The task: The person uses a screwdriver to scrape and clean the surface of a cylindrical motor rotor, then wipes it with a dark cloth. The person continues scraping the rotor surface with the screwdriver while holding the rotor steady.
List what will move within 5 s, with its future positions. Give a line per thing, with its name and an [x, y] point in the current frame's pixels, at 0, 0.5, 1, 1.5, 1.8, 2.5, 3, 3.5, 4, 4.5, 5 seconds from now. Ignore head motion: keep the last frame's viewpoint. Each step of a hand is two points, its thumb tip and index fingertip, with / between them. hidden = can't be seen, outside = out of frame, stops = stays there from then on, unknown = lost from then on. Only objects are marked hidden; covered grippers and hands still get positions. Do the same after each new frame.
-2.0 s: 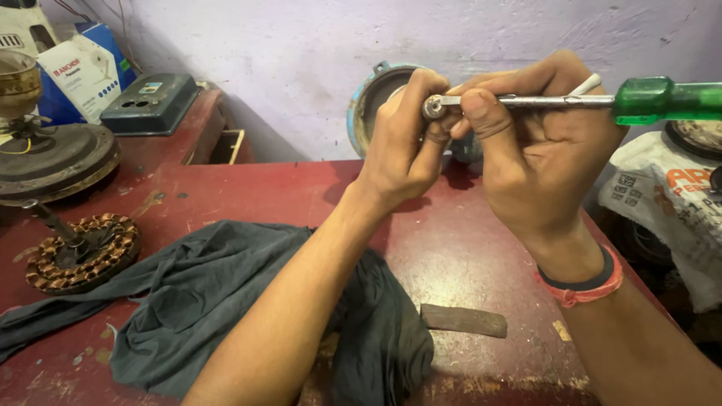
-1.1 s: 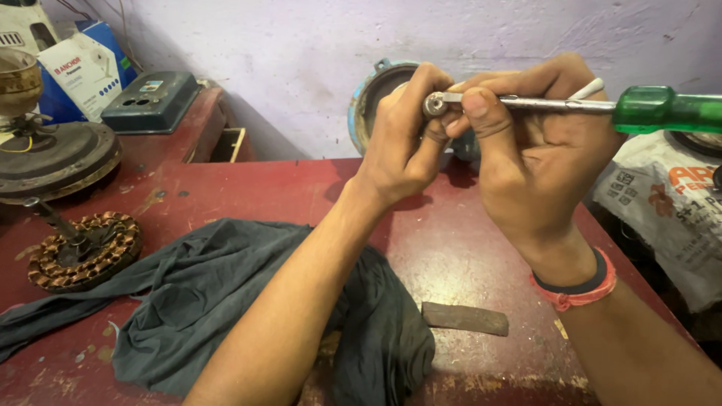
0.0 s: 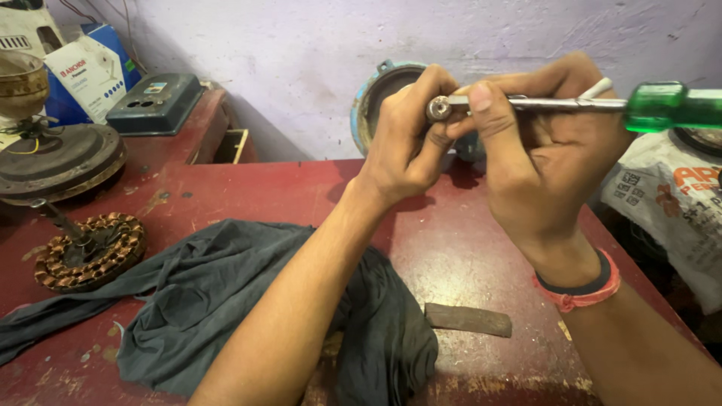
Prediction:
green-handled screwdriver: [626, 106] [629, 113] [629, 124] [629, 109] [618, 109] [627, 110] [608, 114] [619, 114] [615, 120] [593, 160] [537, 216]
motor rotor with metal shaft: [439, 108] [441, 108] [441, 117] [438, 106] [439, 104] [440, 107] [440, 103] [440, 104] [441, 106] [443, 104] [441, 87]
left hand: [459, 112]/[450, 104] [463, 110]/[450, 107] [467, 116]/[450, 120] [466, 103]/[449, 112] [466, 100]/[446, 109] [466, 104]/[449, 113] [465, 98]/[448, 108] [465, 102]/[448, 108] [465, 103]/[450, 108] [466, 104]/[454, 102] [459, 106]/[443, 75]
right hand: [486, 87]/[512, 92] [485, 87]/[511, 90] [489, 93]/[512, 102] [484, 85]/[506, 100] [474, 88]/[498, 89] [482, 80]/[501, 87] [475, 86]/[497, 92] [477, 79]/[498, 90] [478, 80]/[497, 90] [467, 101]/[484, 94] [458, 109]/[464, 97]

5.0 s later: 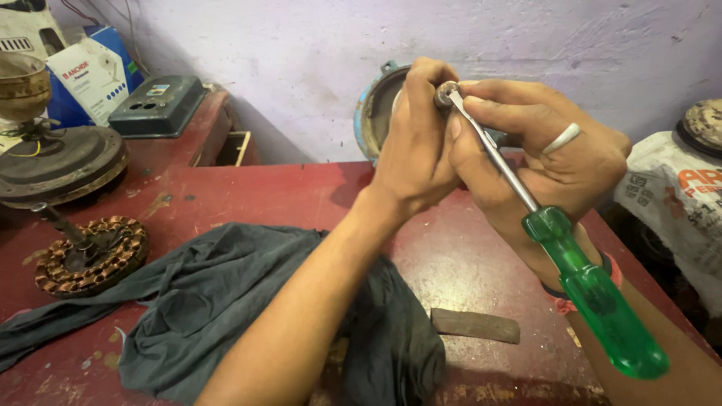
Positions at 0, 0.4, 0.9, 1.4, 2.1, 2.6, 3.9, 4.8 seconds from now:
green-handled screwdriver: [546, 224] [557, 231] [578, 226] [642, 170] [579, 231] [588, 224] [606, 217] [597, 224]
motor rotor with metal shaft: [447, 94] [451, 96] [452, 99] [452, 131] [451, 115] [451, 118] [455, 129] [454, 127]
left hand: [465, 112]/[449, 81] [456, 113]/[456, 80] [466, 117]/[454, 95] [486, 115]/[460, 139] [497, 66]/[462, 102] [493, 67]/[456, 106] [495, 78]/[469, 116] [497, 80]/[472, 112]
right hand: [465, 117]/[471, 104] [462, 113]/[474, 107] [462, 108]/[475, 103] [503, 110]/[504, 108] [480, 130]/[492, 117] [485, 126]/[496, 121] [491, 121]/[494, 136] [489, 127]/[494, 138]

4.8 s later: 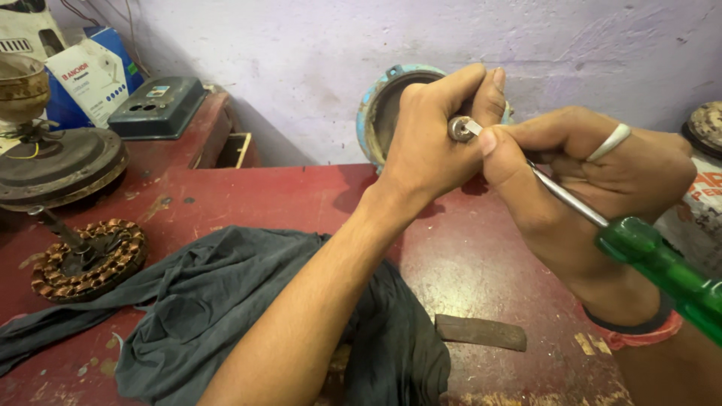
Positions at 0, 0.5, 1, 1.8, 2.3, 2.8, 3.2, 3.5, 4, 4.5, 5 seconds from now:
green-handled screwdriver: [616, 232] [606, 251] [643, 203] [565, 257] [664, 174] [643, 213] [647, 233] [575, 271] [595, 266] [580, 267] [586, 274]
left hand: [506, 79]/[479, 113] [508, 84]/[475, 112] [510, 84]/[479, 112] [507, 71]/[474, 103] [518, 92]/[479, 130] [525, 65]/[472, 109] [510, 80]/[463, 122] [509, 83]/[469, 113] [502, 97]/[465, 112] stops
right hand: [499, 130]/[504, 141] [484, 150]/[492, 148] [500, 138]/[508, 145] [481, 142]/[493, 126] [520, 124]/[527, 124] [499, 124]/[505, 121] [498, 132]/[513, 136] [489, 152]/[509, 145] [485, 145]/[499, 140] [477, 144]/[495, 140] [486, 145]/[500, 150]

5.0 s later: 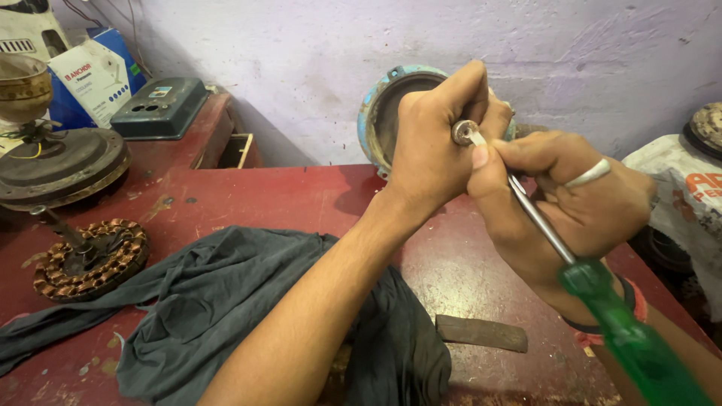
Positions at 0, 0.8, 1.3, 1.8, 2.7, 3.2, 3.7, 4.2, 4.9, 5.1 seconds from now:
green-handled screwdriver: [581, 274] [595, 278] [586, 281] [623, 222] [496, 268] [482, 282] [493, 273] stops
motor rotor with metal shaft: [465, 132] [466, 149] [469, 142] [466, 141] [462, 135] [467, 128] [462, 112] [460, 109] [457, 105] hidden
dark grey cloth: [244, 306] [244, 306] [244, 306] [244, 306] [244, 306] [244, 306] [238, 312] [416, 271] [432, 272] [429, 271]
left hand: [503, 102]/[464, 117] [514, 97]/[470, 135] [521, 113]/[484, 137] [509, 111]/[480, 135] [514, 106]/[469, 131] [512, 91]/[472, 115] [510, 129]/[472, 132] [486, 106]/[484, 104] [493, 98]/[455, 116] [489, 98]/[481, 99]
right hand: [483, 147]/[497, 152] [494, 144]/[504, 146] [493, 149]/[501, 147] [516, 109]/[521, 117] [544, 278]/[541, 275] [509, 286]/[493, 254] outside [442, 102]/[466, 87] [508, 117]/[519, 90] [464, 98]/[478, 70]

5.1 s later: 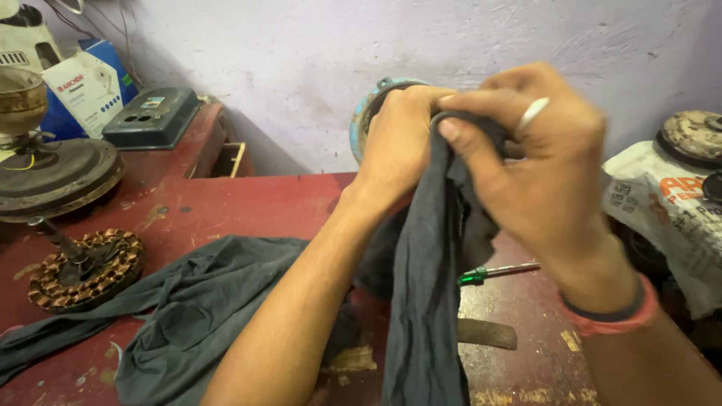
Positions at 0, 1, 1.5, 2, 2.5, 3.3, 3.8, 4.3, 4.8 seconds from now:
dark grey cloth: [420, 276] [396, 278] [408, 281] [409, 282] [242, 314] stops
brown sandpaper strip: [485, 334] [485, 334] [485, 334] [485, 334] [485, 334] [518, 324] [498, 127] [480, 117] [496, 130]
left hand: [472, 115]/[465, 115] [469, 128]/[469, 118] [462, 135]/[455, 137] [473, 133]/[471, 120] [484, 109]/[442, 126] [485, 126]/[448, 150] [476, 126]/[459, 129] [466, 128]/[462, 121] [468, 117]/[453, 121]
right hand: [449, 115]/[460, 91] [441, 126]/[446, 118] [473, 137]/[482, 112] [450, 136]/[451, 121] [453, 296]/[446, 251] [544, 342]/[542, 328] [484, 141]/[482, 114] [487, 128]/[503, 85] [454, 119]/[459, 110]

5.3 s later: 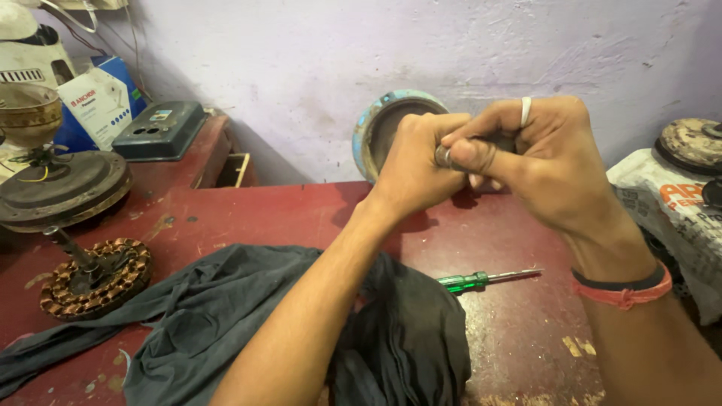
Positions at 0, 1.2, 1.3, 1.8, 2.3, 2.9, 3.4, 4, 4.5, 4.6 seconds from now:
brown sandpaper strip: [496, 142] [485, 151] [472, 158] [498, 159] [465, 150] [499, 158] [472, 158] [506, 146] [494, 175] [500, 162]
left hand: [478, 155]/[468, 151] [480, 160]/[479, 159] [481, 154]/[479, 152] [483, 163]/[491, 157] [477, 165]/[494, 145] [486, 168]/[489, 163] [489, 170]/[492, 163] [477, 156]/[466, 162] [475, 191]/[483, 163] [475, 184]/[476, 161]
right hand: [449, 146]/[449, 144] [437, 153]/[436, 145] [438, 146]/[443, 143] [441, 156]/[430, 153] [437, 148]/[438, 140] [452, 160]/[436, 154] [447, 163]/[446, 152] [512, 115]/[519, 97] [446, 178]/[454, 154] [446, 154]/[464, 143]

